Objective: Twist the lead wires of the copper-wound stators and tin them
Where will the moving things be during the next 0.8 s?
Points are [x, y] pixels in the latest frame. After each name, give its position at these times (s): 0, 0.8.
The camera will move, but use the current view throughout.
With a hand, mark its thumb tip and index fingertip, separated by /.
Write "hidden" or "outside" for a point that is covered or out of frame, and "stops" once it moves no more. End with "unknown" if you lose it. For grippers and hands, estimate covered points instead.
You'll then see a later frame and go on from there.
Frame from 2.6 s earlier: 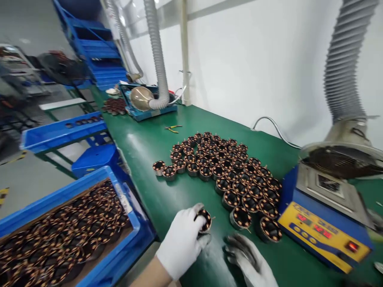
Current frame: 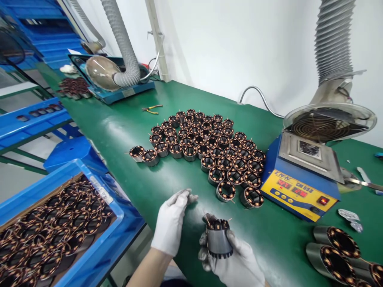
copper-wound stator: [218, 238] [210, 241]
left hand: [195, 200]/[196, 194] [202, 210]/[203, 207]
right hand: [227, 231]/[208, 227] [213, 249]/[207, 222]

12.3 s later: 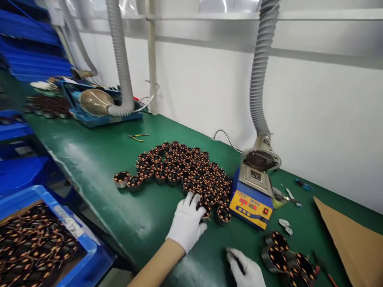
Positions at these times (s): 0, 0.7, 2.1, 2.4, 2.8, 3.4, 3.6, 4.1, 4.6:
copper-wound stator: [204, 212] [208, 242] [215, 249] [214, 251] [219, 249] [217, 251] [211, 253] [210, 258] [212, 254]
left hand: [205, 223]/[205, 211] [214, 255]/[218, 249] [206, 233]/[208, 226] [218, 241]/[219, 234] [217, 273]/[214, 231] [212, 223]/[210, 220] [204, 223]/[202, 222] [196, 216]/[198, 216] [205, 227]/[203, 220]

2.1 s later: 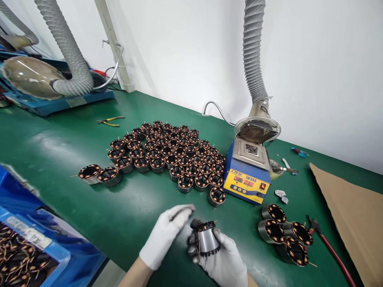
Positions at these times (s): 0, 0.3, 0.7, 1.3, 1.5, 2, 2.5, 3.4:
left hand: [195, 223]/[199, 214] [210, 229]/[211, 220] [210, 262]/[206, 217] [202, 213]/[200, 208] [193, 213]/[192, 210] [182, 207]/[186, 205] [195, 216]/[193, 208] [204, 226]/[206, 218]
right hand: [214, 230]/[198, 227] [212, 230]/[198, 231] [219, 222]/[200, 224] [216, 230]/[196, 236] [201, 250]/[198, 228] [191, 249]/[201, 238] [193, 249]/[203, 223] [194, 246]/[206, 221]

